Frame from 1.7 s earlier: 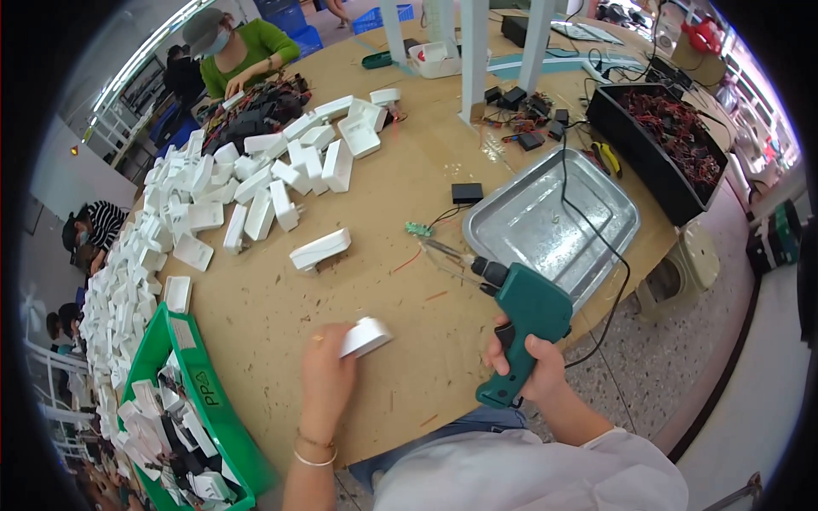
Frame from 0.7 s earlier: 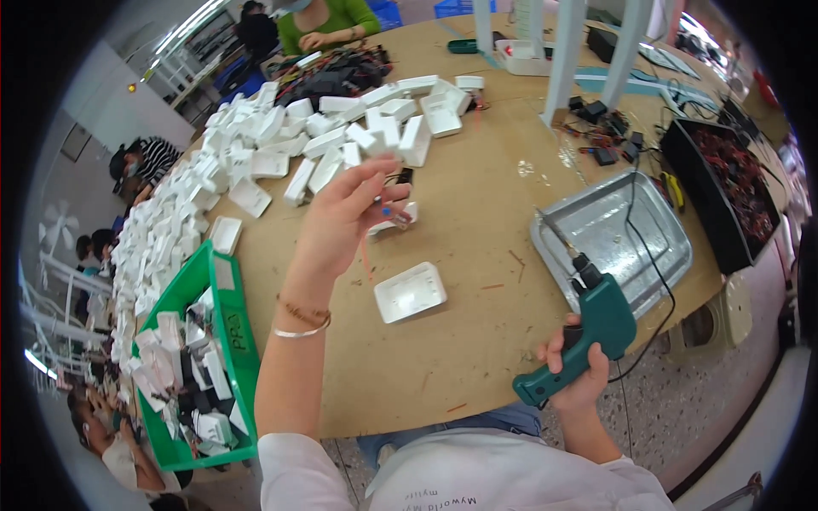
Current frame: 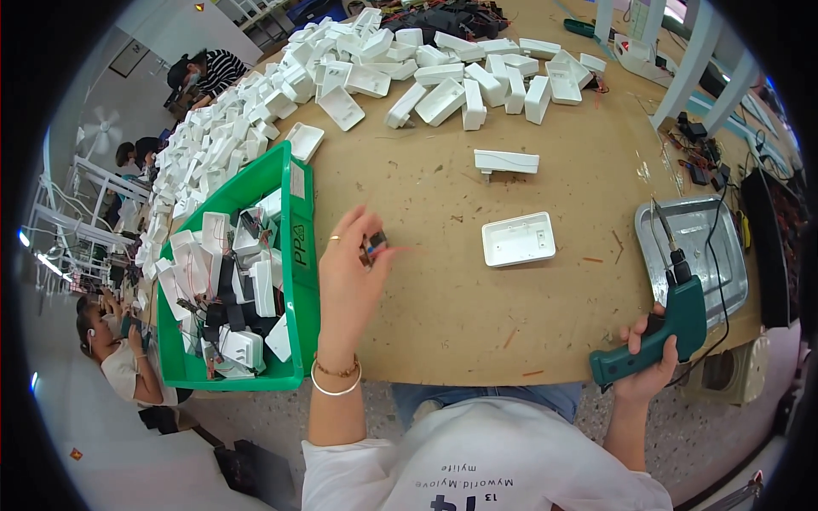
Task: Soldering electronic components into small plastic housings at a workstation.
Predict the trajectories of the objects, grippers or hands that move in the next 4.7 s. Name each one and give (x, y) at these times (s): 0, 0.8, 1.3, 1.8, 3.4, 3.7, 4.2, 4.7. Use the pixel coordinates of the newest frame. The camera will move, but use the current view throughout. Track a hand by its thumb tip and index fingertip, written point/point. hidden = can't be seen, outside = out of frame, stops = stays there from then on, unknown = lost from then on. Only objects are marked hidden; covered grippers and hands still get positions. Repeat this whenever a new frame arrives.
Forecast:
green soldering gun: (677, 319) (678, 320) (677, 332) (627, 377) (622, 368) (624, 374) stops
white plastic housing: (518, 239) (518, 239) (541, 268) (539, 264) (550, 266) (552, 269) stops
black capacitor with wired circuit board: (373, 245) (409, 246) (455, 256) stops
left hand: (388, 255)/(372, 208) (479, 237)/(477, 235) (533, 291)/(524, 286) (529, 288)/(527, 281) (522, 293)/(533, 285) (528, 297)/(530, 294) (545, 298)/(541, 290) (541, 295)/(541, 289)
right hand: (674, 335)/(658, 303) (674, 339)/(656, 305) (672, 360)/(651, 321) (600, 403)/(602, 369) (592, 393)/(597, 361) (592, 399)/(600, 365) stops

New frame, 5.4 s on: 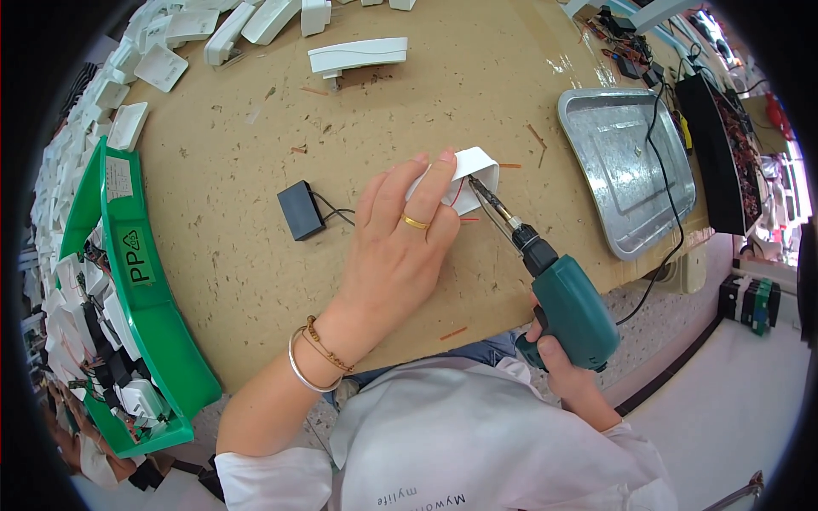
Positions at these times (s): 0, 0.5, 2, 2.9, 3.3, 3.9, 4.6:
left hand: (435, 225)/(431, 223) (434, 226)/(429, 226) (434, 224)/(430, 223) (446, 222)/(447, 213) (423, 232)/(434, 205) (436, 205)/(427, 207) (438, 194)/(441, 192)

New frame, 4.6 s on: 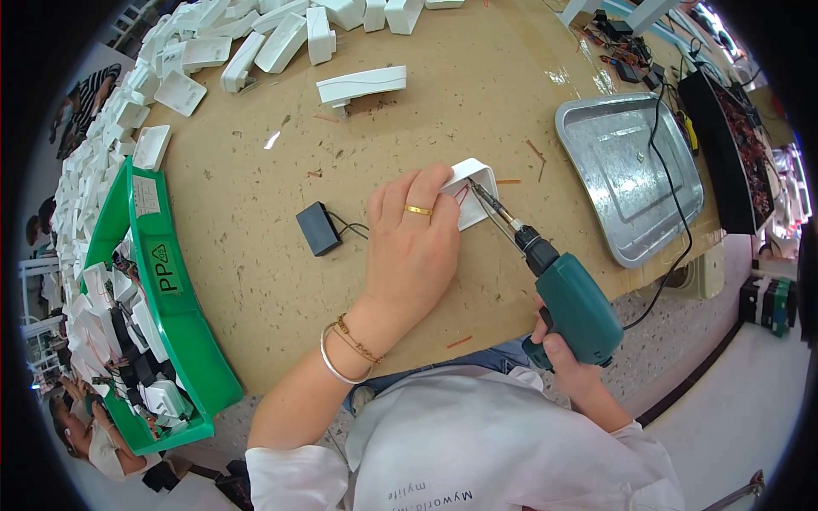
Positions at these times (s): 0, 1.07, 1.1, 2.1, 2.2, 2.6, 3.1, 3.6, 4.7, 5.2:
green soldering gun: (575, 303) (574, 298) (574, 298) (595, 325) (601, 322) (609, 310) (653, 239) (697, 296) (696, 317) (695, 319)
white plastic housing: (458, 195) (459, 195) (460, 195) (461, 195) (461, 194) (454, 200) (68, 363) (136, 370) stops
left hand: (443, 212)/(444, 210) (452, 213)/(449, 202) (451, 213)/(448, 202) (452, 212)/(447, 203) (451, 212)/(446, 206) (446, 242)/(437, 190) (75, 372)/(58, 375) (496, 236)/(449, 141) (565, 373)/(588, 327) (565, 324)/(582, 270)
right hand: (542, 339)/(541, 297) (538, 331)/(540, 318) (538, 332)/(539, 318) (560, 361)/(549, 312) (572, 359)/(558, 308) (585, 348)/(565, 298) (674, 272)/(609, 237) (703, 328)/(660, 283) (702, 347)/(666, 309) (699, 353)/(662, 310)

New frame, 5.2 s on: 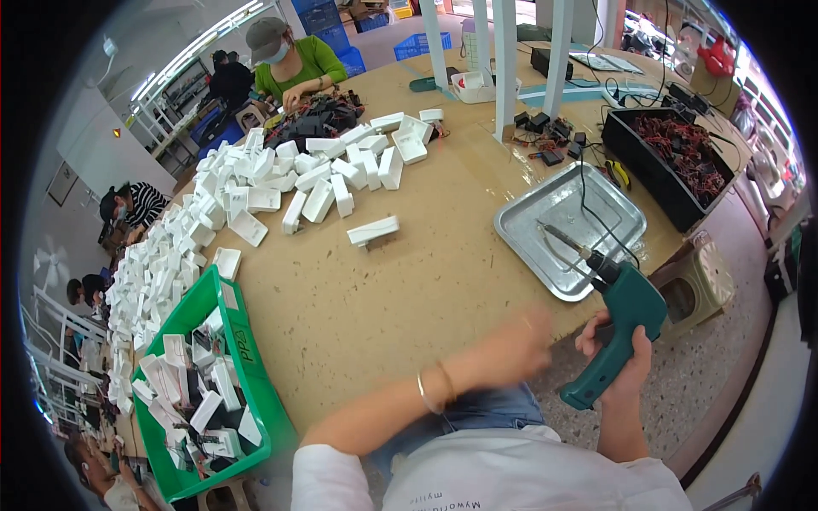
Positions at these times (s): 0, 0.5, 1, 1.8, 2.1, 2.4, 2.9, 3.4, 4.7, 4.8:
green soldering gun: (631, 304) (610, 269) (556, 282) (576, 286) (575, 275) (577, 278) (563, 306) (560, 302) (537, 371) (534, 371)
white plastic housing: (373, 231) (373, 233) (405, 328) (399, 331) (399, 331) (399, 331) (399, 331) (399, 331) (410, 324) (411, 323)
black capacitor with wired circuit board: hidden hidden hidden (447, 103) (372, 294) (344, 334) (349, 337) (351, 350) (354, 365) (354, 364)
left hand: (544, 363)/(548, 320) (381, 232)/(364, 230) (400, 341)/(394, 303) (378, 71)/(386, 72) (317, 207)/(329, 207) (340, 318)/(341, 316) (370, 347)/(363, 332) (389, 374)/(380, 361) (413, 347)/(407, 349) (413, 346)/(410, 346)
right hand: (648, 326)/(601, 313) (628, 288)/(579, 280) (572, 297)/(526, 298) (593, 303)/(546, 295) (591, 295)/(544, 289) (593, 297)/(549, 283) (577, 330)/(533, 314) (574, 325)/(531, 309) (521, 408)/(519, 366) (517, 403)/(518, 367)

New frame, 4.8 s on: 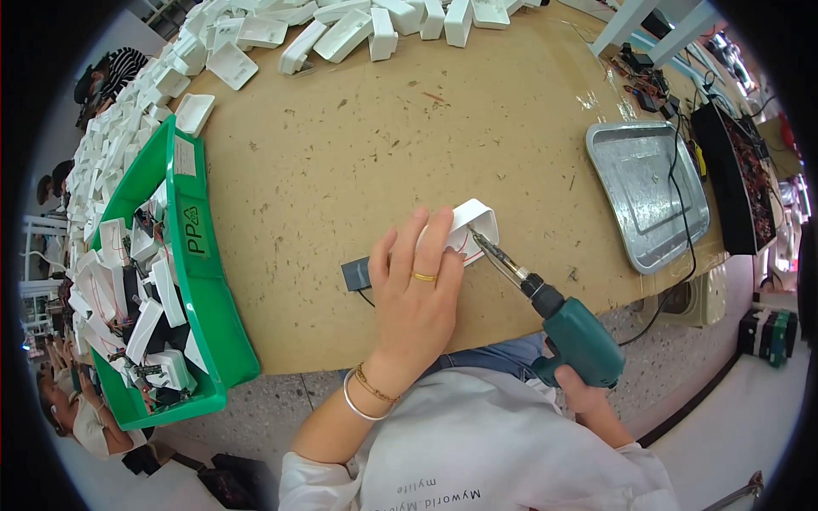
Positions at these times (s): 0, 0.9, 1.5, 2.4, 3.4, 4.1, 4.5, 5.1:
right hand: (554, 372)/(559, 324) (553, 368)/(555, 342) stops

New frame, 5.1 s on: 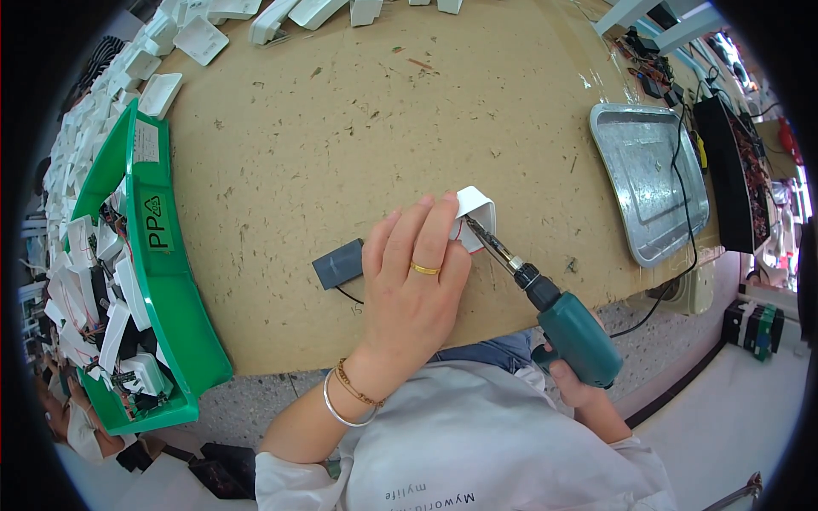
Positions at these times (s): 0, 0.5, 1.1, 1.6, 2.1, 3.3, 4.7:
green soldering gun: (576, 335) (575, 334) (576, 333) (584, 336) (602, 348) (590, 348) (569, 329)
left hand: (451, 258)/(448, 256) (452, 259)/(447, 255) (452, 259)/(447, 255) (452, 259)/(447, 255) (448, 258)/(445, 252) (451, 239)/(447, 231) (444, 242)/(446, 245)
right hand: (547, 362)/(549, 336) (546, 359)/(550, 334) (544, 360)/(549, 337) (551, 362)/(552, 339) (567, 375)/(570, 332) (562, 372)/(561, 337) (540, 356)/(552, 315)

